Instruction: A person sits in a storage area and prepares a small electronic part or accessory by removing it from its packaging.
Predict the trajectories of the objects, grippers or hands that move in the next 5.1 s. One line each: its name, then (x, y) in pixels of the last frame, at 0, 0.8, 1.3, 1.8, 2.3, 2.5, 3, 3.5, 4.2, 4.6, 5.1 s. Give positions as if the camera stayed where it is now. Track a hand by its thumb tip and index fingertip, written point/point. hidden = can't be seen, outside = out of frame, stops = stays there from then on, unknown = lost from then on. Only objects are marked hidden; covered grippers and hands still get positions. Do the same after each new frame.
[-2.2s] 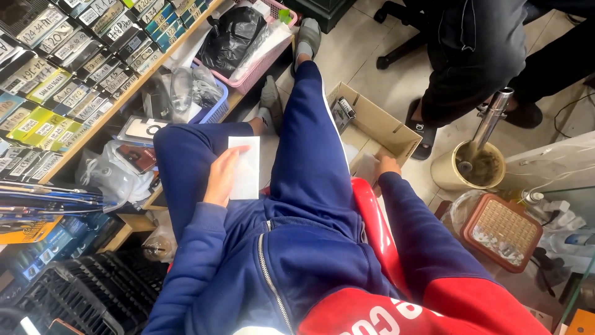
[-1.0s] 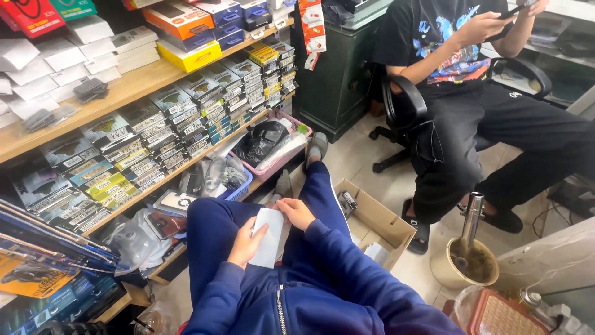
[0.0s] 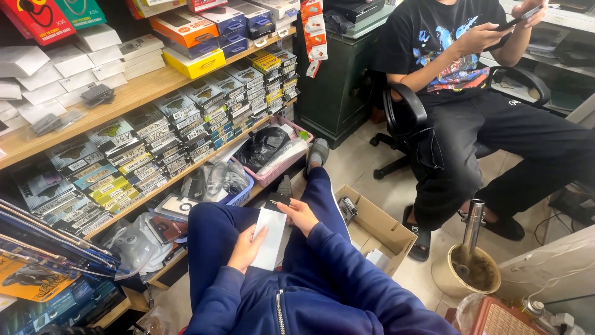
white protective sleeve: (269, 239) (264, 240) (260, 241) (257, 240) stops
screen protector with black and gold backing: (279, 208) (278, 213) (275, 208) (269, 206) stops
left hand: (270, 225)/(273, 229) (264, 222)/(269, 231) (258, 218)/(265, 224) (253, 219)/(261, 225) (251, 220)/(258, 223) (255, 220)/(261, 223) (250, 219)/(255, 219) stops
right hand: (276, 204)/(278, 208) (286, 197)/(289, 192) (264, 219)/(256, 216) (263, 228)/(256, 220) (265, 227)/(256, 221) (271, 207)/(267, 195) (264, 221)/(256, 218) (264, 235)/(254, 225) (262, 230)/(258, 221) (267, 217)/(261, 206) (276, 202)/(276, 190)

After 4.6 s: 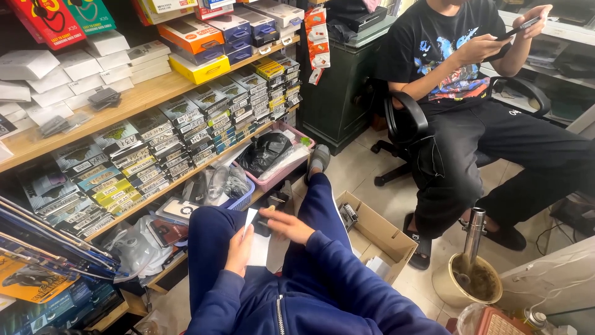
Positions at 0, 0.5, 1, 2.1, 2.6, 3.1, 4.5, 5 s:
white protective sleeve: (257, 244) (256, 243) (260, 245) (260, 241) (257, 240) (260, 245) (272, 245) (273, 243)
screen protector with black and gold backing: (271, 210) (269, 212) (275, 212) (274, 214) (264, 207) (274, 211) (277, 213) (291, 191)
left hand: (253, 223)/(258, 224) (252, 222)/(256, 223) (258, 224)/(264, 229) (258, 227)/(263, 230) (252, 223)/(254, 222) (257, 225)/(263, 224) (262, 227)/(265, 228) (268, 228)/(269, 230)
right hand: (268, 222)/(261, 211) (277, 207)/(277, 195) (269, 220)/(263, 208) (279, 207)/(278, 193) (269, 225)/(263, 227) (264, 230)/(256, 222) (281, 206)/(282, 212) (297, 193)/(297, 190)

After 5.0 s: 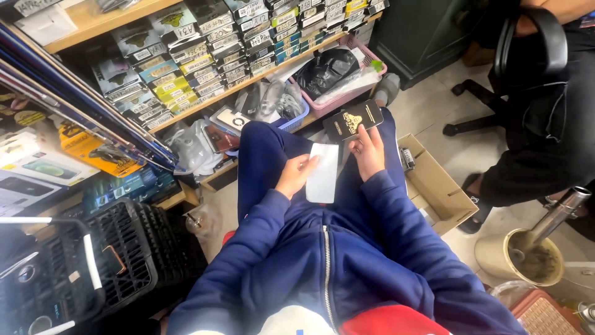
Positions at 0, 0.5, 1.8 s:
white protective sleeve: (322, 173) (319, 176) (327, 161)
screen protector with black and gold backing: (353, 122) (339, 133) (338, 134)
right hand: (360, 126)/(360, 123) (347, 130)/(343, 133) (343, 137)/(344, 125)

